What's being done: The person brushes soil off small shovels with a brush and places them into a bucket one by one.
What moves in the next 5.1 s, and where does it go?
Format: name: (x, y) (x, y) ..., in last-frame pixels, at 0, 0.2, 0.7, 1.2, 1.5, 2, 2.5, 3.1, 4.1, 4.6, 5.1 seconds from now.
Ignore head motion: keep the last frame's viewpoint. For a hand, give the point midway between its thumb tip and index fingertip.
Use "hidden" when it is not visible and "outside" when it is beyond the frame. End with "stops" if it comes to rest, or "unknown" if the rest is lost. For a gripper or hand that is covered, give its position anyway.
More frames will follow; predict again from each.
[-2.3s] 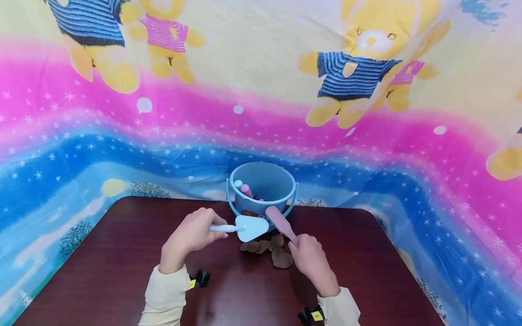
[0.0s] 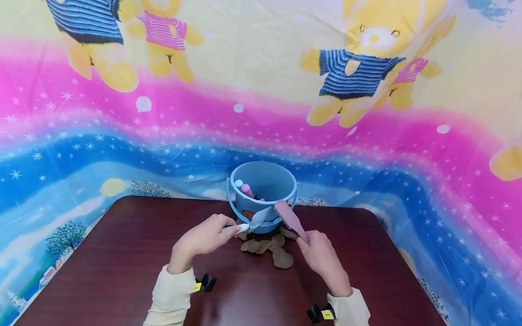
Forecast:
pink brush: (292, 222) (292, 220) (282, 221) (270, 230) (276, 227) (285, 222) (295, 220) (276, 224) (280, 223) (293, 219) (291, 217)
right hand: (301, 244) (302, 245) (295, 246) (285, 254) (289, 252) (296, 248) (304, 244) (289, 251) (293, 249) (302, 245) (301, 244)

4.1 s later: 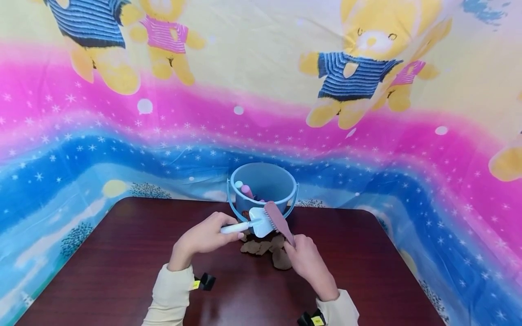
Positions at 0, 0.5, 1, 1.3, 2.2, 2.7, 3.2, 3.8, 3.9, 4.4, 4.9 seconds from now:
light blue toy shovel: (252, 224) (251, 223) (254, 224) (255, 226) (250, 222) (249, 221) (249, 220) (251, 201) (251, 197) (260, 182) (265, 187)
pink brush: (280, 224) (293, 220) (290, 218) (275, 225) (280, 223) (290, 220) (292, 223) (303, 225) (303, 227) (310, 227) (311, 231)
left hand: (243, 240) (243, 238) (245, 239) (247, 240) (243, 238) (239, 237) (241, 234) (246, 212) (245, 206) (255, 188) (263, 188)
right hand: (292, 250) (302, 245) (301, 245) (287, 251) (291, 250) (299, 246) (302, 246) (311, 245) (312, 245) (318, 242) (320, 245)

